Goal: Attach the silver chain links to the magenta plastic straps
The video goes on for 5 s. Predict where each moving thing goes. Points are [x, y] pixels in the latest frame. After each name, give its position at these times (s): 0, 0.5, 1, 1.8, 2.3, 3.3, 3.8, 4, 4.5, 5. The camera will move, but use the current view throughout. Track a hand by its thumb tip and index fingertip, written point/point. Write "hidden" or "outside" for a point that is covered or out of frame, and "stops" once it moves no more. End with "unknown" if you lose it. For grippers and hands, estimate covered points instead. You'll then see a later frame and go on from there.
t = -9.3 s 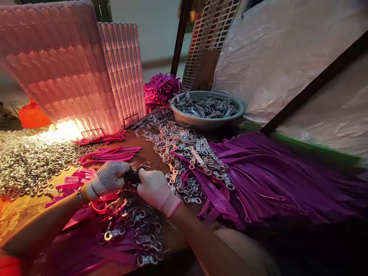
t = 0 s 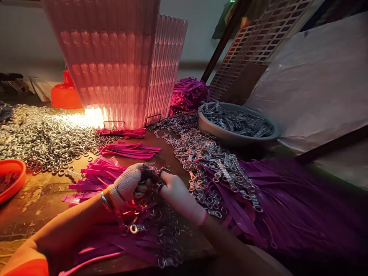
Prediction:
silver chain link: [154, 172] [172, 169] [168, 168] [163, 170] [162, 167] [153, 166] hidden hidden hidden hidden
magenta plastic strap: hidden hidden [141, 144] [138, 195] [136, 197] [128, 171] hidden hidden hidden hidden

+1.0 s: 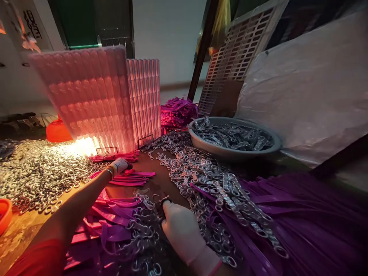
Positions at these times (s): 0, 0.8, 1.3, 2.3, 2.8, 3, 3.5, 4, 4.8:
silver chain link: [159, 200] [150, 205] [148, 201] [140, 199] hidden hidden hidden hidden hidden
magenta plastic strap: [131, 172] [114, 244] [118, 244] [111, 208] hidden hidden hidden hidden hidden
left hand: [140, 157]/[141, 159] [149, 206]/[141, 214] [141, 219]/[143, 220] [110, 205]/[113, 203] [134, 177]/[138, 177] [138, 186]/[140, 185] [142, 187]/[145, 189] [141, 186]/[144, 186] [143, 191]/[149, 185]
right hand: [175, 217]/[166, 214] [160, 224]/[156, 220] [156, 216]/[153, 214] [127, 223]/[131, 215] [175, 180]/[175, 178] [162, 167]/[164, 164] [147, 159]/[147, 157] [169, 169]/[171, 165] [165, 172]/[162, 171]

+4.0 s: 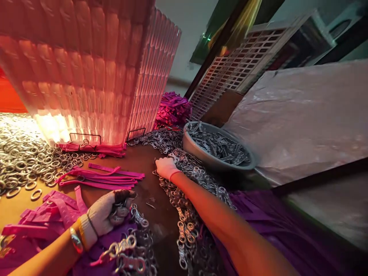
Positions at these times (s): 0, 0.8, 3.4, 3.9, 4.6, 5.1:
silver chain link: hidden [160, 180] [136, 190] [160, 224] [150, 226] [146, 228]
magenta plastic strap: hidden hidden [103, 189] [91, 260] [115, 248] [99, 268]
left hand: [129, 195]/[133, 196] [134, 207]/[140, 196] [127, 201]/[133, 201] [144, 234]/[140, 232] [143, 256]/[144, 260] [119, 259]/[132, 260]
right hand: [155, 168]/[157, 163] [161, 180]/[155, 176] [134, 192]/[134, 203] [157, 241]/[148, 241] [160, 250]/[150, 247] [158, 243]/[148, 244]

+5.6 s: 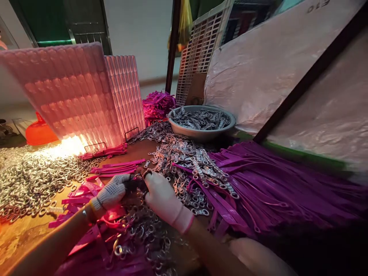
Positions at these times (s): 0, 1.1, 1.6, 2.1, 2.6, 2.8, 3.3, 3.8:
silver chain link: [141, 175] [135, 184] hidden hidden hidden hidden hidden hidden
magenta plastic strap: [118, 207] [113, 186] hidden hidden hidden hidden hidden hidden
silver chain link: hidden hidden [157, 176] [149, 174] [150, 172] [150, 173] [145, 187] [141, 186]
left hand: [138, 187]/[138, 192] [96, 189]/[97, 183] [115, 174]/[121, 172] [137, 175]/[139, 171] [149, 174]/[154, 171] [148, 175]/[150, 177] [146, 177]/[149, 175] [135, 188]/[137, 191]
right hand: [150, 188]/[144, 184] [144, 196]/[144, 193] [167, 181]/[162, 183] [156, 179]/[145, 173] [155, 176]/[149, 170] [151, 171]/[151, 168] [146, 181]/[145, 179] [151, 195]/[144, 194]

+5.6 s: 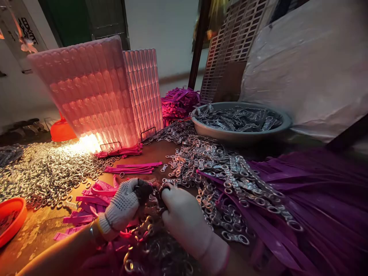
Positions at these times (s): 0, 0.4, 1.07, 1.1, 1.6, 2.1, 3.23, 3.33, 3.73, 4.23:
silver chain link: [158, 189] [157, 193] [154, 193] [154, 192] [149, 186] hidden hidden hidden hidden hidden
magenta plastic strap: [133, 215] [129, 193] [125, 190] [125, 190] [121, 190] hidden hidden hidden hidden hidden
silver chain link: hidden hidden [169, 183] [169, 183] [169, 183] [169, 183] [162, 192] [162, 191] [166, 189] [165, 186]
left hand: [151, 184]/[151, 193] [157, 205]/[157, 209] [148, 209]/[153, 215] [147, 209]/[152, 215] [104, 192]/[108, 189] [127, 187]/[135, 188] [151, 205]/[153, 204] [148, 198]/[149, 199] [115, 172]/[117, 173] [111, 169]/[111, 168]
right hand: [173, 208]/[163, 204] [173, 206]/[164, 205] [169, 216]/[162, 212] [168, 216]/[161, 212] [174, 193]/[173, 196] [179, 190]/[175, 189] [164, 209]/[153, 201] [161, 210]/[151, 202] [166, 202]/[157, 197] [168, 198]/[160, 198]

